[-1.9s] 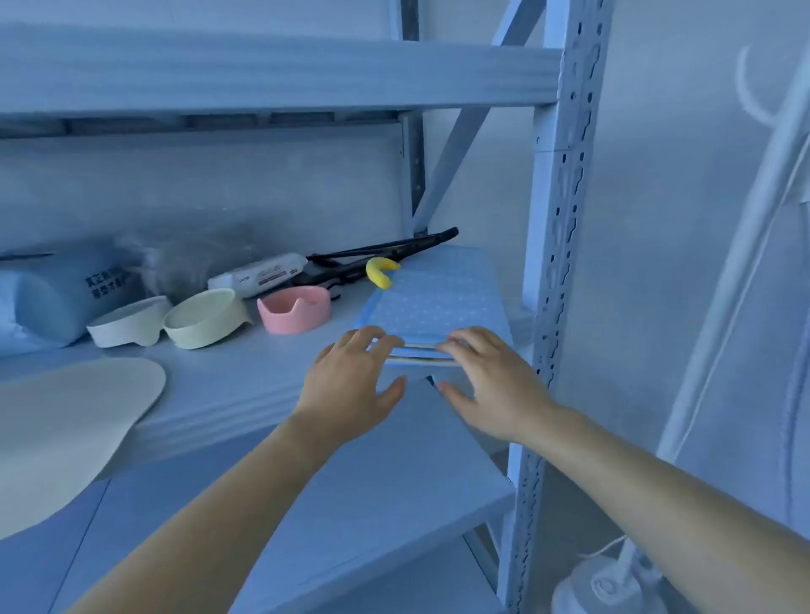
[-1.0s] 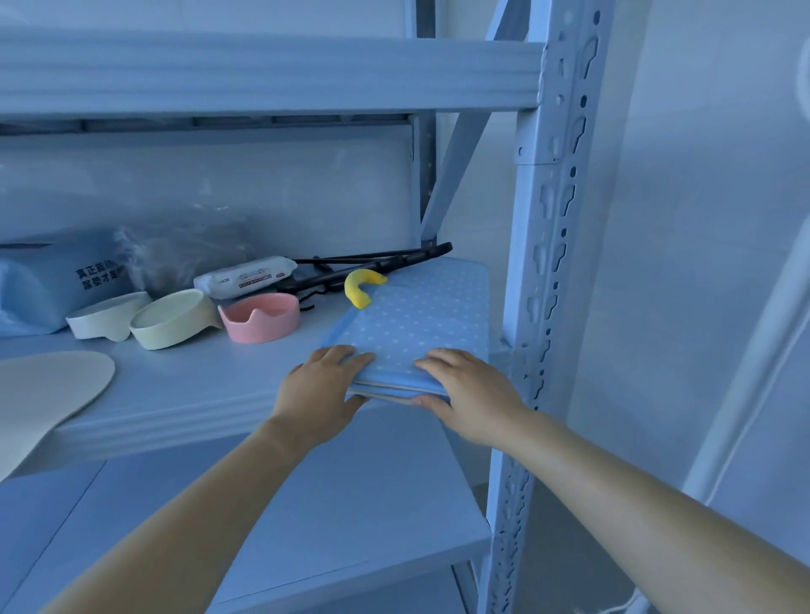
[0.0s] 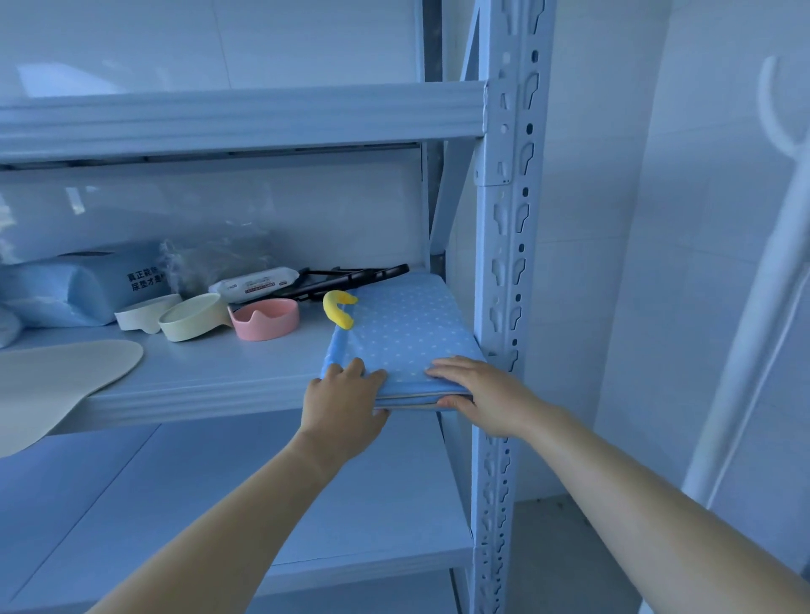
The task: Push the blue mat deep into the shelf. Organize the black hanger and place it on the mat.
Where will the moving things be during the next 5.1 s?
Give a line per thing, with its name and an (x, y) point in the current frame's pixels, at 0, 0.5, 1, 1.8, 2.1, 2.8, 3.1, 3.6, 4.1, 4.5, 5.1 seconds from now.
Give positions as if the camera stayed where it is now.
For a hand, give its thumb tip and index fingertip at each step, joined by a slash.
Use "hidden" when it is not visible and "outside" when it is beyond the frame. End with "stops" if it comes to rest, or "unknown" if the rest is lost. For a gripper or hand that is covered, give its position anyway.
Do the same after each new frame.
blue polka-dot folded mat: (402, 335) (393, 336) (365, 331) (384, 341) stops
bunch of black hangers: (339, 280) (339, 280) (339, 280) (339, 280) (339, 280) (339, 280) (339, 280) (339, 280) (306, 268) (323, 269) (336, 270)
left hand: (389, 399)/(383, 369) (345, 399)/(366, 359) (319, 390)/(338, 349) (271, 346)/(284, 331) (242, 334)/(256, 318) (306, 334)/(321, 319) (308, 315)/(317, 313) (290, 289)/(296, 278) (286, 279)/(290, 270) (312, 282)/(320, 272) (325, 284)/(327, 282)
right hand: (435, 396)/(423, 368) (415, 399)/(405, 360) (385, 388)/(375, 354) (298, 349)/(317, 335) (276, 335)/(295, 320) (316, 348)/(325, 328) (343, 318)/(346, 296) (334, 278)/(327, 259) (325, 272)/(327, 255) (337, 268)/(333, 259) (349, 270)/(349, 256)

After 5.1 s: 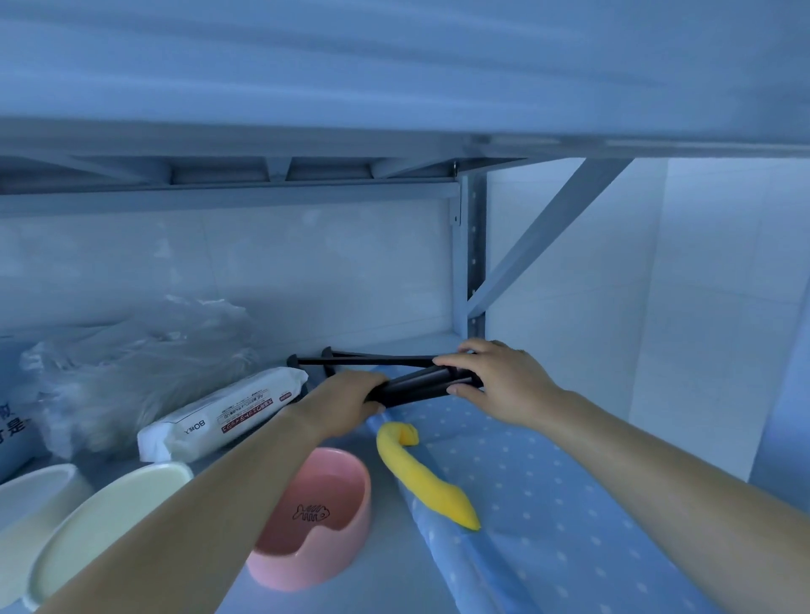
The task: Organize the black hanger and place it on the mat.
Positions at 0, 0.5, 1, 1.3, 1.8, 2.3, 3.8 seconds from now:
bunch of black hangers: (408, 379) (417, 373) (445, 364) (446, 370) (451, 385) (427, 387) (425, 390)
left hand: (383, 402)/(383, 397) (393, 398)/(391, 387) (435, 380)/(438, 373) (431, 378)/(434, 374) (456, 406)/(457, 385) (402, 393)/(407, 397) (369, 387)/(407, 382)
right hand: (446, 381)/(432, 353) (460, 376)/(447, 344) (523, 384)/(510, 350) (519, 392)/(507, 361) (526, 400)/(518, 376) (451, 389)/(453, 371) (494, 398)/(491, 386)

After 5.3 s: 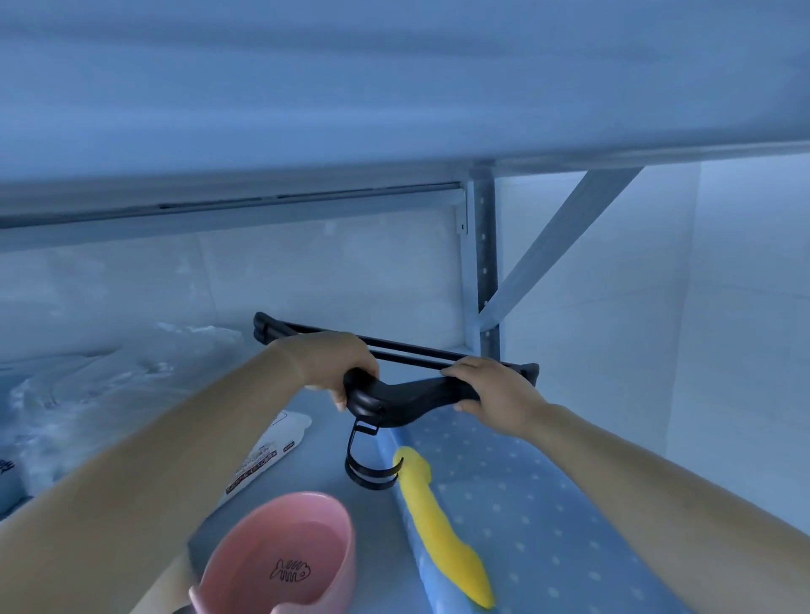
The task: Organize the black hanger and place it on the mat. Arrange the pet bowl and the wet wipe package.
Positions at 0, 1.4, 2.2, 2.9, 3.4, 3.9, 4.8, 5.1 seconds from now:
bunch of black hangers: (399, 386) (415, 397) (408, 389) (406, 384) (406, 384) (400, 382) (414, 371) (414, 371)
left hand: (340, 408)/(366, 391) (403, 421)/(417, 381) (401, 403)/(404, 368) (418, 404)/(414, 369) (409, 402)/(410, 379) (415, 407)/(403, 401) (195, 489)/(206, 458) (93, 536)/(113, 501)
right hand: (453, 400)/(440, 366) (476, 401)/(449, 377) (465, 388)/(446, 357) (451, 393)/(436, 357) (454, 388)/(444, 369) (441, 399)/(432, 366) (284, 437)/(279, 407) (201, 476)/(197, 447)

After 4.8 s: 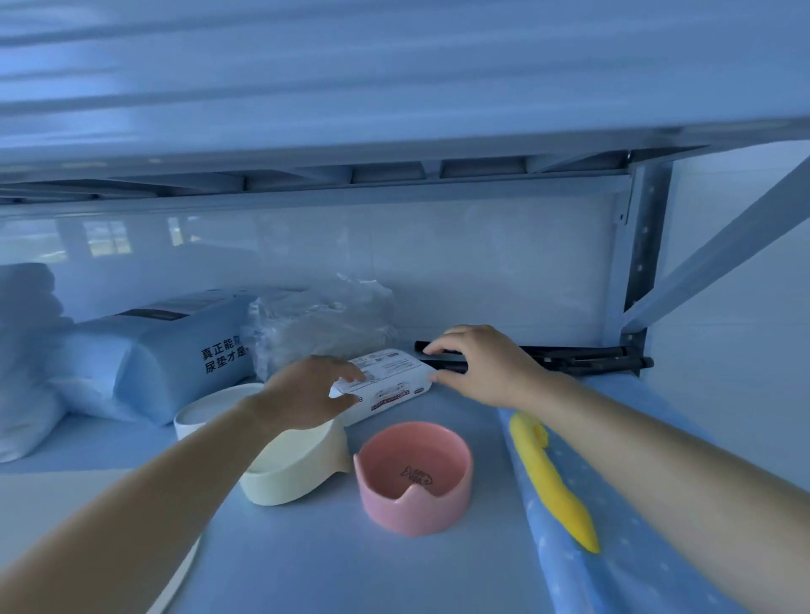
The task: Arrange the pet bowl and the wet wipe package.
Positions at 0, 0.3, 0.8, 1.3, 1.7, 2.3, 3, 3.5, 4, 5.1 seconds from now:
cream paw-print pet bowl: (296, 461) (296, 461) (296, 461) (296, 461) (284, 459) (293, 447) (245, 447) (231, 445) (253, 451) (260, 462)
white pet bowl: (213, 411) (213, 411) (213, 411) (213, 411) (213, 411) (213, 411) (213, 411) (213, 411) (213, 411) (229, 414)
left hand: (356, 395)/(364, 377) (293, 406)/(305, 389) (255, 424)/(269, 409) (288, 439)/(307, 419) (308, 438)/(326, 415) (325, 488)/(343, 412) (243, 437)/(256, 393) (222, 407)/(230, 392) (234, 413)/(250, 410) (249, 450)/(249, 392)
right hand: (426, 372)/(424, 349) (363, 386)/(361, 366) (299, 414)/(301, 398) (316, 422)/(319, 419) (344, 422)/(345, 404) (386, 456)/(383, 431) (305, 452)/(300, 393) (270, 466)/(273, 425) (260, 503)/(261, 500) (290, 486)/(303, 499)

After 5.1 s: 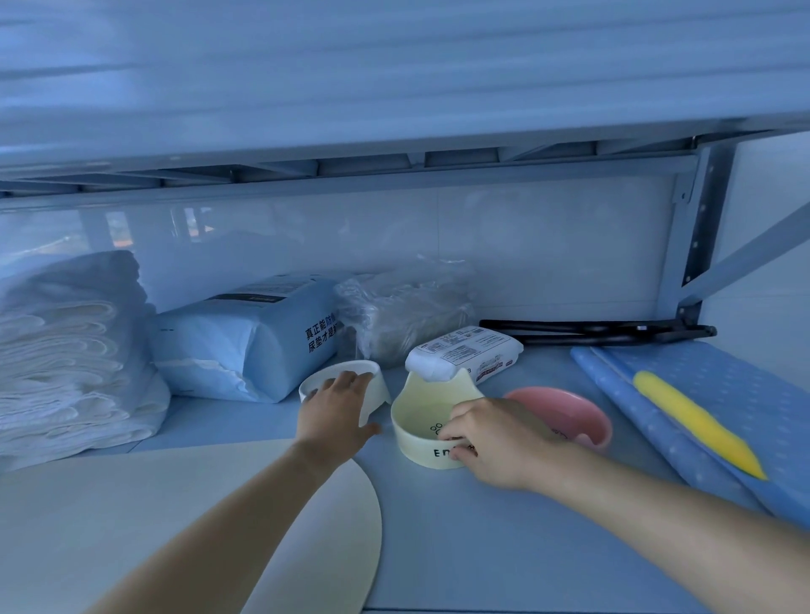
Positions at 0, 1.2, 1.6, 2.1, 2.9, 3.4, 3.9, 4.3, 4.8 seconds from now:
white pet bowl: (344, 389) (342, 381) (335, 391) (329, 411) (354, 395) stops
left hand: (379, 419)/(369, 366) (325, 370)/(320, 376) (317, 383)/(319, 397) (318, 424)/(328, 393) (357, 404)/(361, 392) (367, 375)/(363, 378) (354, 328)/(353, 326) (337, 318)/(338, 312) (345, 313)/(356, 289)
right hand: (452, 444)/(470, 453) (329, 431)/(337, 401) (333, 428)/(339, 431) (356, 413)/(357, 418) (406, 366)/(393, 374) (437, 333)/(429, 319) (392, 327)/(393, 311) (357, 312)/(373, 303) (370, 314)/(384, 316)

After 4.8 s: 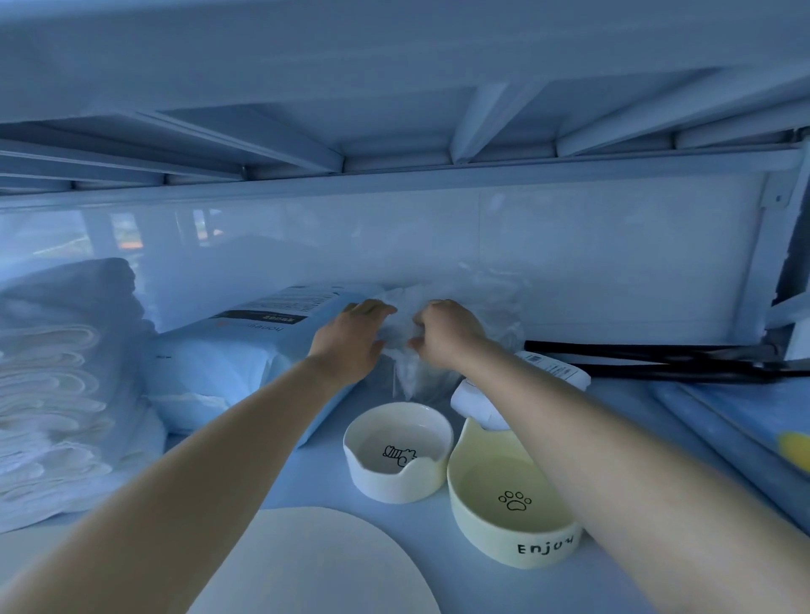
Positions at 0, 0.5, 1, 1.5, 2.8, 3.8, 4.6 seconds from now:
white wet wipe package: (521, 386) (521, 386) (521, 386) (545, 391) (576, 404) (576, 381) (570, 383)
crinkled clear plastic bag: (443, 335) (424, 341) stops
left hand: (379, 338)/(392, 308) (415, 343)/(422, 317) (442, 342)/(441, 290) (512, 397)/(520, 389) (513, 417)/(510, 399) (527, 365)/(503, 373) (534, 369)/(525, 355)
right hand: (409, 339)/(427, 342) (441, 345)/(434, 325) (526, 351)/(514, 320) (549, 410)/(530, 372) (542, 390)/(534, 386) (587, 393)/(569, 360) (556, 406)/(544, 348)

